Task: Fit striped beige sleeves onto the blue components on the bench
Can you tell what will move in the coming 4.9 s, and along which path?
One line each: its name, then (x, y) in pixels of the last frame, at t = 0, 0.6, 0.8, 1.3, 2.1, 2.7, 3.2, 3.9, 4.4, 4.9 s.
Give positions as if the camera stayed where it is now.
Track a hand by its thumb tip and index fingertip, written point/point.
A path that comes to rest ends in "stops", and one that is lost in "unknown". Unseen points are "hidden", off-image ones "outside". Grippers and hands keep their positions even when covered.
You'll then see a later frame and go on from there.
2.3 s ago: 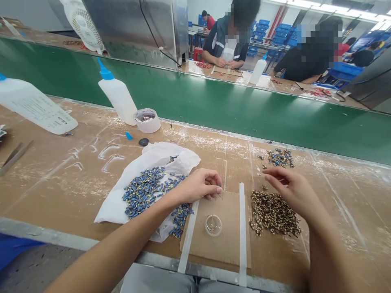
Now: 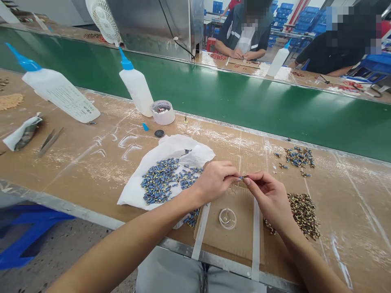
left hand: (239, 177)/(241, 181) (235, 180)/(236, 186) (234, 182)/(236, 187) (236, 184)/(237, 188) (236, 178)/(236, 184) (233, 182)/(233, 188) (234, 181)/(232, 189) (242, 182)/(234, 197) (225, 168)/(219, 177) (202, 170)/(199, 173)
right hand: (246, 181)/(245, 180) (244, 184)/(244, 188) (242, 185)/(243, 190) (243, 186)/(243, 191) (242, 179)/(240, 178) (240, 182)/(240, 188) (240, 181)/(238, 182) stops

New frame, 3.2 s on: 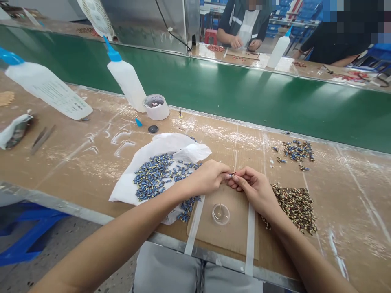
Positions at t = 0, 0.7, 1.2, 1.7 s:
left hand: (229, 177)/(227, 185) (236, 178)/(228, 193) (218, 164)/(213, 173) (196, 167)/(193, 170)

